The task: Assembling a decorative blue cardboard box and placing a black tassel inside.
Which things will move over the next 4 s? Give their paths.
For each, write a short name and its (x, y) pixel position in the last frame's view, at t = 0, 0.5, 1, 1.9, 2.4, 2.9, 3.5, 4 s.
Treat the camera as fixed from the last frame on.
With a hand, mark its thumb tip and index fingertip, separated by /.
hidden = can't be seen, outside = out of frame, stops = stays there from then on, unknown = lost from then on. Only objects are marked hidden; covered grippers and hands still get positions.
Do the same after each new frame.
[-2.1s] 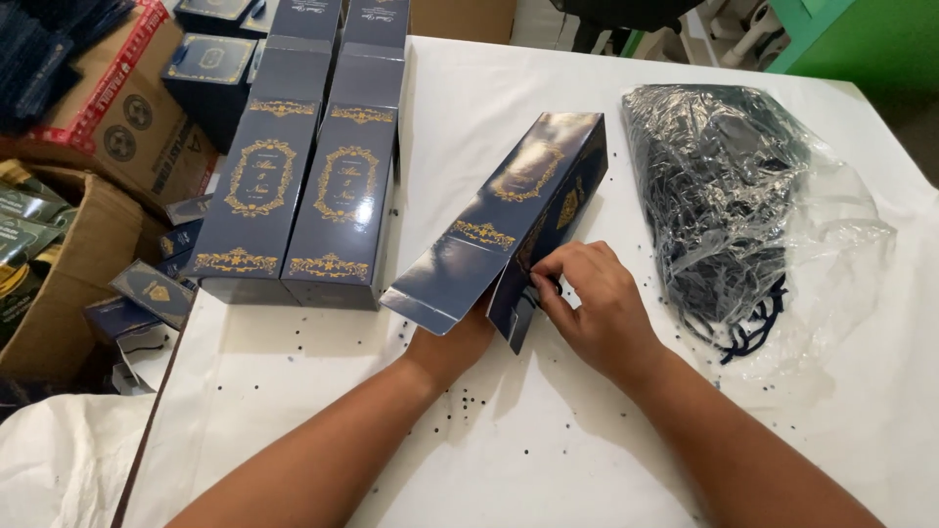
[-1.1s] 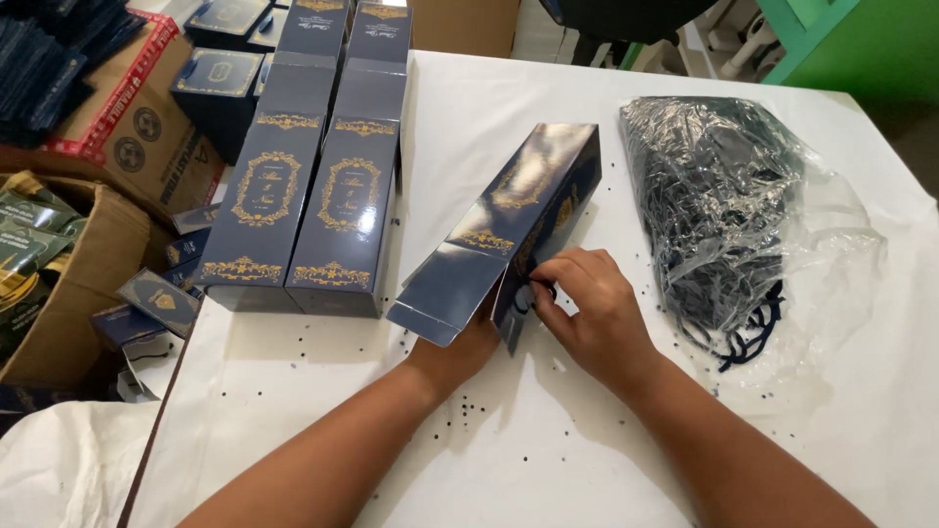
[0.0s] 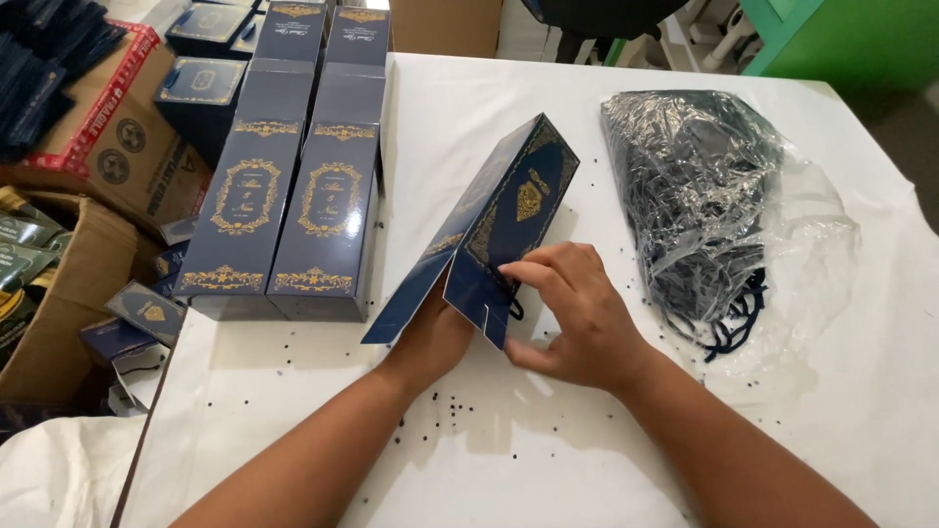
navy box with gold ornament: (502, 213) (513, 222) (516, 230) (516, 229) (518, 225) (530, 209) (521, 209) (526, 215)
short black cord: (512, 299) (518, 294) (513, 298) (520, 305) (515, 281) (539, 262) (514, 260) (507, 269)
left hand: (432, 282)/(438, 261) (433, 283)/(439, 267) (431, 284)/(438, 274) (491, 280)/(509, 280) (520, 277)/(521, 281) (513, 337)/(507, 350) (506, 285)/(520, 267) (499, 300)/(506, 281)
right hand: (503, 324)/(504, 268) (525, 287)/(517, 279) (520, 291)/(516, 292) (504, 322)/(511, 292) (515, 313)/(506, 310) (556, 280)/(566, 245) (533, 268)/(524, 269) (524, 284)/(512, 285)

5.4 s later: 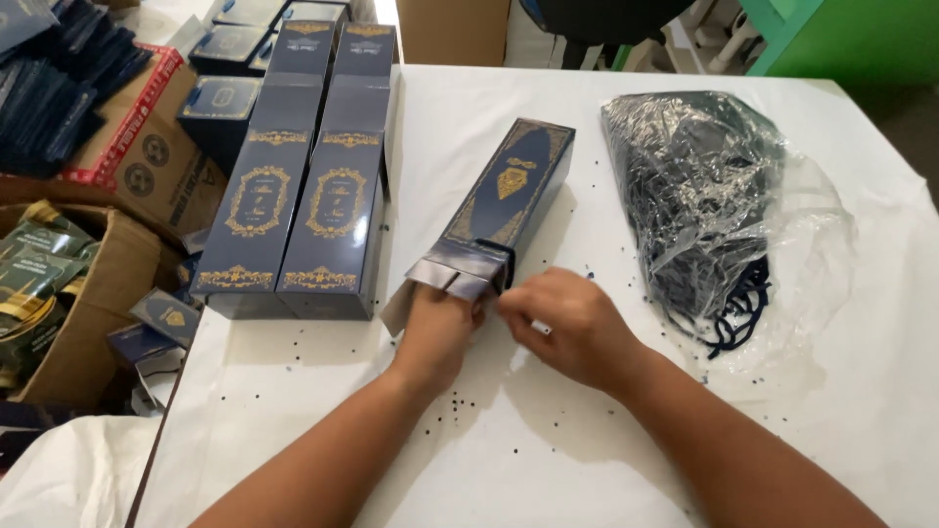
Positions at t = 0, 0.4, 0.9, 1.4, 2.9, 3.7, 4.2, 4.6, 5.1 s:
navy box with gold ornament: (506, 202) (516, 204) (520, 201) (523, 197) stops
short black cord: (503, 261) (509, 259) (523, 250) (529, 244) (532, 243) (522, 258) (531, 237) (529, 240) (532, 247)
left hand: (494, 278)/(490, 272) (482, 269)/(495, 245) (500, 280)/(489, 292) (515, 272)/(501, 271) (495, 260)/(480, 261) (513, 272)/(511, 269) (510, 271)/(505, 269) (496, 269)/(497, 268) (506, 280)/(497, 274)
right hand: (501, 308)/(494, 310) (492, 315)/(483, 314) (510, 289)/(503, 282) (517, 262)/(510, 262) (511, 268)/(517, 265) (521, 269)/(530, 272) (521, 277)/(525, 272) (515, 267)/(518, 261) (516, 271)/(525, 273)

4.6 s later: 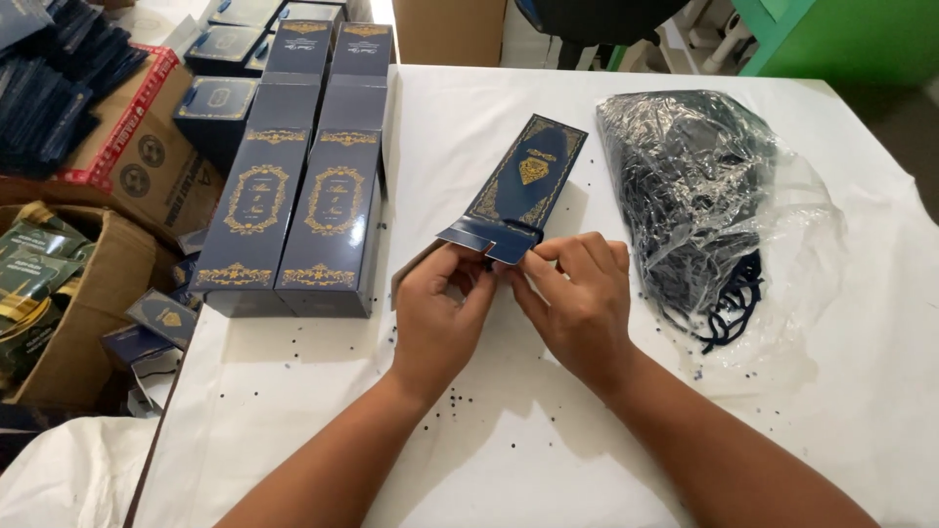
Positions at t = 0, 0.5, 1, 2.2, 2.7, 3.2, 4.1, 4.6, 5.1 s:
navy box with gold ornament: (522, 185) (524, 192) (524, 190) (523, 197) (544, 208) stops
short black cord: (525, 235) (528, 242) (518, 269) (521, 272) (520, 283) (511, 286) (510, 287) (508, 286) (501, 291)
left hand: (493, 264)/(494, 262) (503, 274)/(494, 269) (520, 279)/(510, 272) (505, 283)/(504, 276) (523, 305)/(504, 281) (518, 295)/(495, 287) (504, 290)/(500, 280) (518, 294)/(510, 276) (507, 287)/(503, 279)
right hand: (511, 262)/(515, 256) (512, 266)/(521, 268) (518, 269)/(528, 275) (515, 263)/(520, 269) (520, 276)/(531, 281) (513, 283)/(526, 287) (520, 282)/(535, 290) stops

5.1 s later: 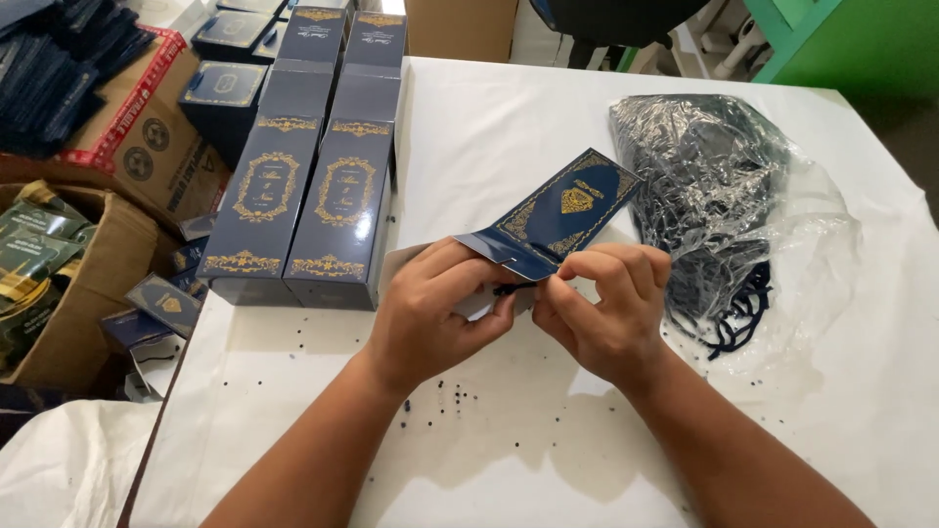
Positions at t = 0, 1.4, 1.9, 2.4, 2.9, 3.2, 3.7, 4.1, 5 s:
short black cord: (514, 289) (546, 258) (537, 260) (531, 275) (521, 288) (519, 285) (521, 287) (528, 282) (539, 274)
left hand: (520, 285)/(518, 277) (508, 274)/(508, 270) (507, 274)/(511, 275) (525, 287)/(523, 274) (514, 297)/(515, 289) (519, 290)/(523, 278) (513, 290)/(513, 278) (502, 283)/(503, 276) (523, 302)/(485, 231)
right hand: (533, 280)/(546, 286) (553, 274)/(559, 290) (534, 273)/(537, 281) (537, 270)/(530, 273) (532, 274)/(529, 281) (530, 274)/(527, 282) (531, 273)/(530, 281) (527, 271)/(532, 283) (553, 248)/(586, 261)

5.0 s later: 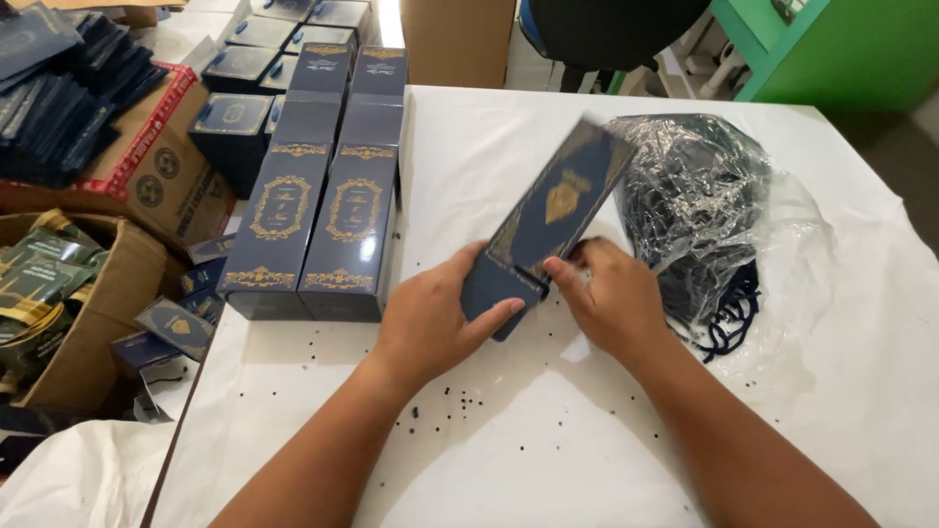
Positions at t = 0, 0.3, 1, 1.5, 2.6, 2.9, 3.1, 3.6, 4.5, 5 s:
navy box with gold ornament: (549, 223) (463, 165) (438, 188) (510, 163) hidden hidden hidden hidden hidden hidden
navy box with gold ornament: (352, 217) (352, 217) (352, 217) (352, 217) (352, 217) (352, 217) (352, 217) (346, 209) (361, 356) (432, 439)
left hand: (519, 307)/(483, 242) (528, 317)/(486, 227) (509, 283)/(480, 229) (495, 306)/(429, 195) (115, 322)/(149, 343) (526, 313)/(507, 315) (515, 330)/(493, 329) (523, 357)/(511, 339) (394, 477)/(365, 437) outside
right hand: (547, 257)/(579, 270) (531, 341)/(556, 232) (554, 359)/(545, 219) (585, 247)/(528, 242) (538, 302)/(519, 280) (566, 252)/(541, 267) (537, 283)/(541, 272) (346, 317)/(323, 213) (345, 98)/(367, 89) (476, 256)/(438, 268)

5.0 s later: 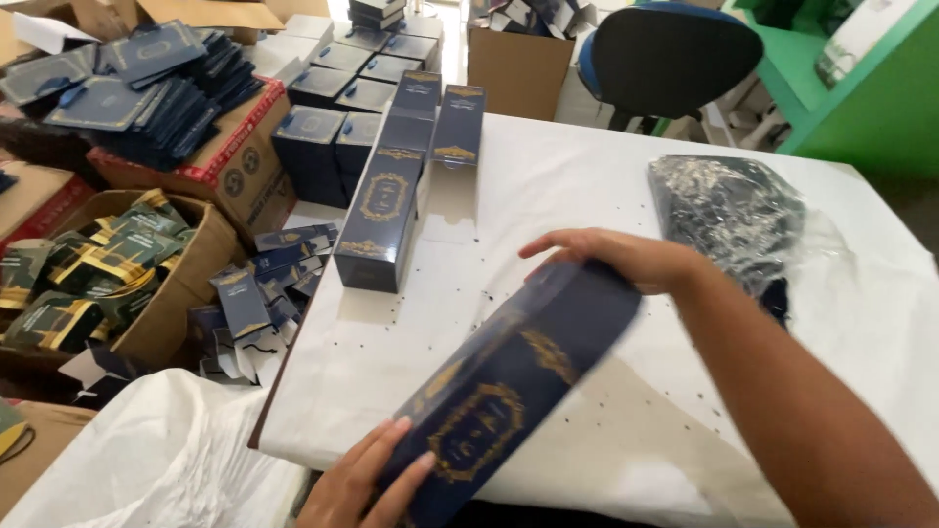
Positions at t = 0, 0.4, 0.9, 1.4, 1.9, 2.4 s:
navy box with gold ornament: (491, 403) (699, 266) (573, 289) stops
short black cord: hidden hidden hidden hidden (820, 317) (855, 351)
left hand: (411, 492)/(431, 449) (550, 335)/(570, 274) (509, 339)/(519, 307) (505, 312)/(508, 301) (501, 311)/(500, 309) (493, 315)/(489, 322)
right hand: (565, 240)/(522, 253) (918, 192)/outside (569, 515)/(584, 497) (793, 341)/(775, 320) (851, 329)/(833, 330) outside

